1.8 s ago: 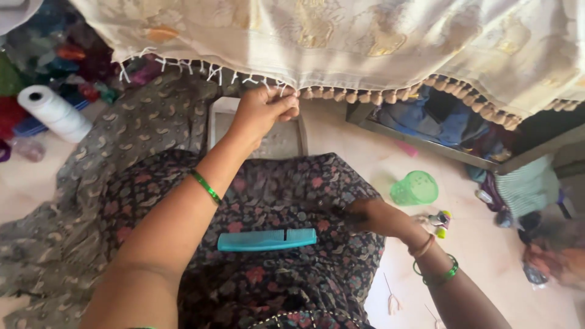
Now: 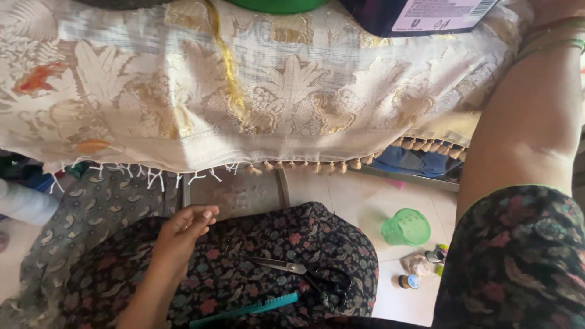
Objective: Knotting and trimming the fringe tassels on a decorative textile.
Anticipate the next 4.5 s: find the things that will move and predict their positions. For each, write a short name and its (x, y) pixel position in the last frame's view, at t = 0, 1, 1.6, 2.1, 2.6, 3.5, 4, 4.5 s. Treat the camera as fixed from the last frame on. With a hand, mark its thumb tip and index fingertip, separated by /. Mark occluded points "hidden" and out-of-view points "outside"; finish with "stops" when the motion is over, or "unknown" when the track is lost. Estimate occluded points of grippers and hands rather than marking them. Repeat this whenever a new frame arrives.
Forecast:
large black-handled scissors: (302, 270) (302, 270) (302, 270) (302, 270) (302, 270) (317, 249) (331, 217) (328, 213)
beige thread tassel: (254, 170) (254, 170) (254, 170) (270, 175) (264, 174) (256, 179) (252, 182) (249, 183)
left hand: (207, 215)/(214, 212) (212, 226)/(220, 225) (218, 223)/(225, 221) (259, 175)/(252, 151) (265, 171)/(269, 170) (245, 199)/(244, 199) (241, 198)/(236, 199) (240, 198)/(235, 201)

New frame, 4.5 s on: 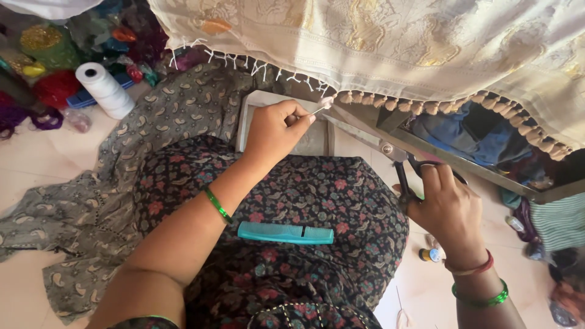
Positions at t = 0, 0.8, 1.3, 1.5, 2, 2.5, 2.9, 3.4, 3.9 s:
large black-handled scissors: (391, 151) (389, 152) (384, 150) (380, 149) (372, 171) (350, 178) (336, 180) (334, 175) (332, 175)
thin metal needle: (317, 111) (311, 107) (321, 122) (316, 123) (311, 119) (306, 116) (303, 123) stops
beige thread tassel: (327, 102) (324, 99) (329, 112) (327, 116) (318, 111) (309, 99) (308, 104) stops
left hand: (312, 117)/(305, 120) (305, 113)/(299, 117) (311, 127)/(305, 128) (308, 129)/(301, 129) (297, 133)/(290, 133) (311, 134)/(311, 132) (305, 140)/(305, 138) (306, 143)/(307, 141) (305, 144)/(306, 142)
right hand: (395, 185)/(421, 174) (398, 183)/(422, 172) (398, 181)/(418, 169) (401, 182)/(414, 172) (391, 209)/(397, 192) (349, 217)/(352, 213) (337, 220)/(342, 216) (330, 217)/(339, 211) (329, 217)/(339, 214)

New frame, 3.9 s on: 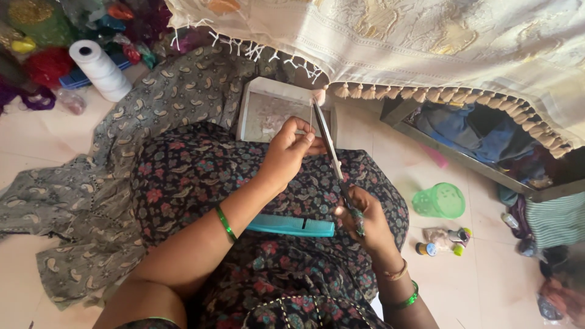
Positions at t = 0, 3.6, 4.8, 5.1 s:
large black-handled scissors: (337, 168) (345, 197) stops
thin metal needle: (311, 117) (268, 149) (288, 144) (287, 145)
beige thread tassel: (318, 95) (341, 88) stops
left hand: (312, 136)/(313, 133) (255, 137)/(259, 133) (280, 146)/(280, 147) (282, 145)/(283, 144)

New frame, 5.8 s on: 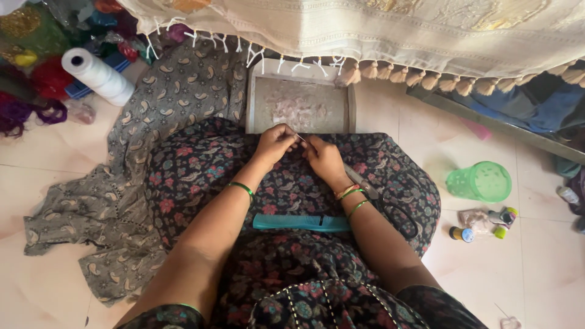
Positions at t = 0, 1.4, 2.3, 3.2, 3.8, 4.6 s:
turquoise comb: (302, 222) (302, 222) (302, 222) (307, 195) (411, 99) (396, 97)
beige thread tassel: (352, 75) (352, 75) (352, 75) (341, 60) (343, 80) (346, 77)
left hand: (296, 136)/(295, 138) (292, 133)/(292, 135) (290, 128)/(290, 136) (342, 61)/(337, 60) (352, 66)/(356, 74) (348, 71)/(351, 83)
right hand: (305, 144)/(304, 142) (304, 145)/(305, 143) (485, 162)/(479, 152) (318, 208)/(312, 194) (395, 119)/(382, 95) (386, 111)/(370, 94)

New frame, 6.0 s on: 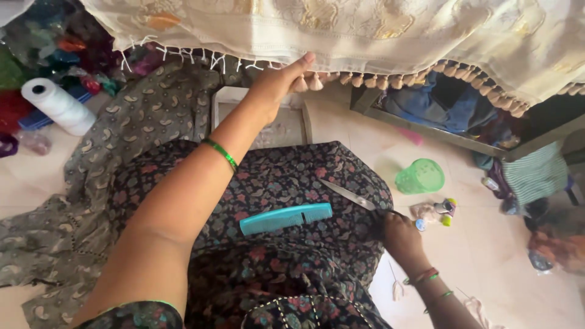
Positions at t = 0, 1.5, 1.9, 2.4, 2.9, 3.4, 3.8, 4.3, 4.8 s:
large black-handled scissors: (366, 204) (376, 139) (370, 130) (362, 134) (352, 123) (360, 125) (379, 131) (358, 129) (350, 112)
beige thread tassel: (300, 84) (304, 91) (303, 86) (292, 91) (292, 91) (282, 85) (302, 82) (292, 85) (290, 86)
left hand: (310, 62)/(309, 78) (305, 80)/(308, 82) (296, 79)/(304, 85) (290, 93)/(296, 98) (289, 101)/(294, 104) (282, 94)/(281, 83) (309, 75)/(303, 82) (291, 93)/(297, 94) (287, 95)/(294, 99)
right hand: (387, 228)/(387, 214) (381, 181)/(400, 175) (375, 172)/(393, 161) (370, 175)/(389, 162) (359, 160)/(377, 141) (372, 165)/(388, 141) (383, 167)/(396, 147) (367, 168)/(381, 150) (360, 149)/(375, 125)

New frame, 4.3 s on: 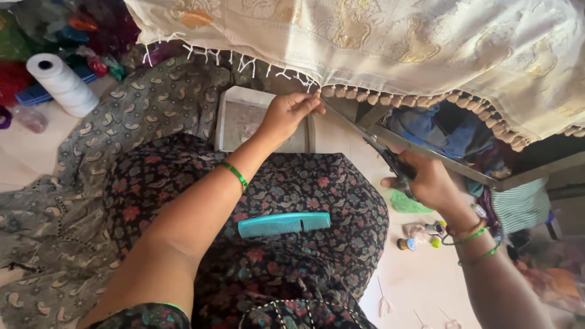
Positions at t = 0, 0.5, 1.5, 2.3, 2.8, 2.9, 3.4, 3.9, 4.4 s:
large black-handled scissors: (376, 145) (371, 128) (356, 133) (362, 159) (381, 164) (382, 160) (379, 148) stops
beige thread tassel: (317, 95) (315, 95) (313, 99) (328, 93) (331, 96) (331, 99) (333, 102) (335, 101) (338, 98)
left hand: (316, 102)/(321, 104) (311, 104)/(317, 108) (311, 106)/(313, 111) (309, 107)/(302, 73) (334, 87)/(335, 89) (334, 91)/(335, 91) (335, 102)/(335, 99) (338, 100)/(336, 96) (340, 95)/(336, 96)
right hand: (382, 185)/(398, 168) (379, 166)/(396, 144) (360, 169)/(384, 152) (375, 194)/(392, 188) (395, 201)/(405, 199) (397, 196)/(405, 196) (394, 191)/(405, 187) stops

